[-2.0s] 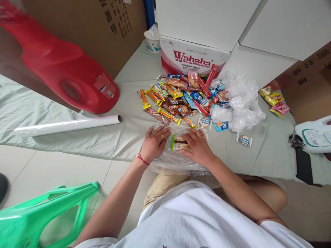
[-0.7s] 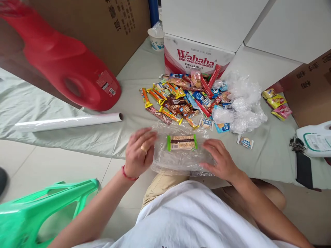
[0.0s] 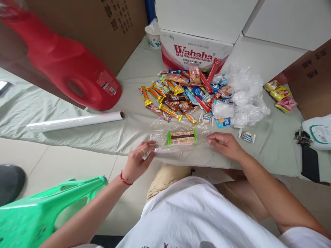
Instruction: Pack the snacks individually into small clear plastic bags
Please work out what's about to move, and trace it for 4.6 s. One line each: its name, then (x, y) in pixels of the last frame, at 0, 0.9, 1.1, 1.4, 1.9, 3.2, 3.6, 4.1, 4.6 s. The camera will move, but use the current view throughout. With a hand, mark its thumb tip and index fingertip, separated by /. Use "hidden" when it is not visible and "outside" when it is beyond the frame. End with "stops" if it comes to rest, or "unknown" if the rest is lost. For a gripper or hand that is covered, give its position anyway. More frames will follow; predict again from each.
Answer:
clear plastic wrap sheet: (181, 145) (175, 133) (174, 134) (172, 133) (171, 139) (165, 134) (168, 135) (166, 133) (180, 135)
left hand: (154, 150)/(157, 151) (166, 137)/(170, 135) (164, 137)/(160, 129) (166, 134)/(163, 124) (162, 133)/(161, 129) (157, 119)/(155, 125) (164, 123)/(159, 127) (142, 125)/(140, 124) (174, 138)/(178, 134)
right hand: (209, 140)/(205, 142) (181, 118)/(177, 112) (181, 116)/(179, 118) (180, 120)/(177, 118) (186, 139)/(183, 139) (184, 132)/(181, 132) (185, 133)/(181, 132) (186, 129)/(182, 130) (185, 129)/(183, 128)

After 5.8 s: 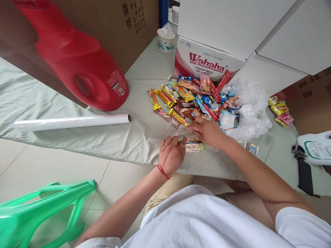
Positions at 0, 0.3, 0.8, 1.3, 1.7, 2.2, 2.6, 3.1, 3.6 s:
green-ended snack bar: (192, 145) (190, 142) (187, 145) (186, 147) (185, 146) (191, 144) (194, 147) (195, 147) (186, 146)
clear plastic wrap sheet: (190, 144) (190, 142) (185, 144) (185, 147) (184, 146) (194, 143) (199, 146) (198, 146) (186, 146)
left hand: (183, 146)/(186, 139) (175, 144)/(176, 141) (161, 144)/(162, 144) (168, 141)/(164, 146) (173, 143)/(169, 146) (187, 152)/(192, 147) (190, 159)/(195, 146) (190, 158)/(196, 146) (185, 161)/(195, 155)

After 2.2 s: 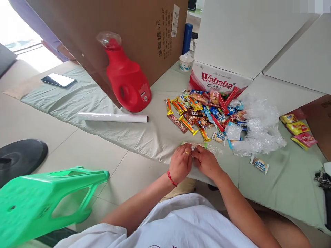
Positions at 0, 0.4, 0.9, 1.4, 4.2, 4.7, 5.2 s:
green-ended snack bar: (194, 147) (196, 150) (197, 150) (189, 147) (310, 142) stops
clear plastic wrap sheet: (197, 147) (202, 150) (200, 150) (189, 147) (310, 142) stops
clear plastic wrap sheet: hidden hidden hidden hidden (261, 108) (266, 91) (253, 163)
left hand: (189, 154)/(194, 150) (192, 162)/(198, 149) (192, 161)/(199, 150) (187, 163)/(196, 158) unknown
right hand: (195, 158)/(186, 155) (215, 141)/(215, 138) (211, 145)/(212, 147) (191, 150)/(189, 146) (283, 104)/(278, 103) (287, 77)/(284, 85) (275, 141)/(263, 147)

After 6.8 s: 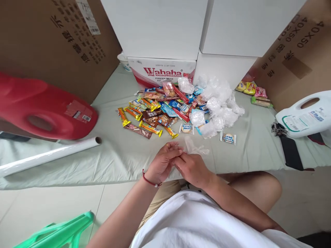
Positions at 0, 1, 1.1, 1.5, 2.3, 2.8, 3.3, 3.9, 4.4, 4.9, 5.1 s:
clear plastic wrap sheet: (192, 147) (176, 154) (178, 156) (175, 156) (186, 158) (172, 158) (188, 160) (180, 157) (179, 160) stops
right hand: (176, 160)/(172, 160) (195, 153)/(195, 156) (198, 157)/(198, 159) (186, 148)/(189, 136) (182, 133)/(185, 133) (179, 127)/(183, 130) (200, 138)/(203, 133) (198, 141)/(192, 135) (206, 114)/(202, 112) (194, 107)/(194, 107) (196, 101)/(194, 102)

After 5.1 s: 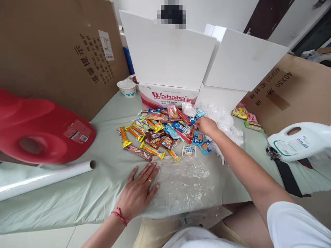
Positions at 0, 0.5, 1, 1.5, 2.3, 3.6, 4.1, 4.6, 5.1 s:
clear plastic wrap sheet: (185, 187) (185, 187) (185, 187) (185, 187) (185, 187) (185, 187) (185, 187) (172, 189) (173, 189)
pink and orange snack packet: hidden hidden (203, 120) (207, 146) (175, 186) (175, 186) (175, 186) hidden hidden
pink snack packet: hidden hidden hidden hidden hidden (176, 169) (170, 183) (175, 185) (176, 185)
left hand: (157, 185)/(160, 167) (159, 188)/(161, 168) (162, 188)/(161, 166) (161, 187)/(161, 166) (160, 187)/(161, 166) (156, 191)/(158, 165) (146, 186)/(149, 173) (154, 173)/(154, 173) (154, 172)/(154, 175)
right hand: (200, 124)/(198, 125) (201, 126)/(197, 120) (200, 118)/(201, 114) (199, 147)/(201, 141) (212, 150)/(207, 147) (180, 162)/(179, 162) (177, 187)/(174, 175) (181, 189)/(173, 183) (178, 191)/(173, 182)

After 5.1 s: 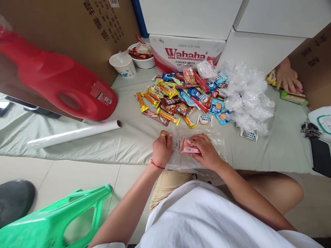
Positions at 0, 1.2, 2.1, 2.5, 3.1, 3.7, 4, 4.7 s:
clear plastic wrap sheet: (187, 149) (194, 149) (181, 146) (200, 144) (190, 144) (188, 146) (187, 147) (204, 149)
pink snack packet: (190, 147) (194, 146) (194, 146) (197, 145) (197, 148) (189, 145) (189, 146) (196, 145)
left hand: (170, 134)/(170, 137) (172, 174)/(178, 156) (148, 144)/(147, 141) (191, 149)/(196, 145) (190, 148)/(191, 150) (177, 140)/(173, 136) (178, 143)/(175, 146) (194, 146)/(197, 147)
right hand: (191, 152)/(187, 145) (204, 185)/(201, 151) (209, 137)/(209, 140) (211, 131)/(210, 127) (195, 143)/(191, 143) (197, 158)/(183, 153) (197, 158)/(184, 153) (215, 152)/(214, 153)

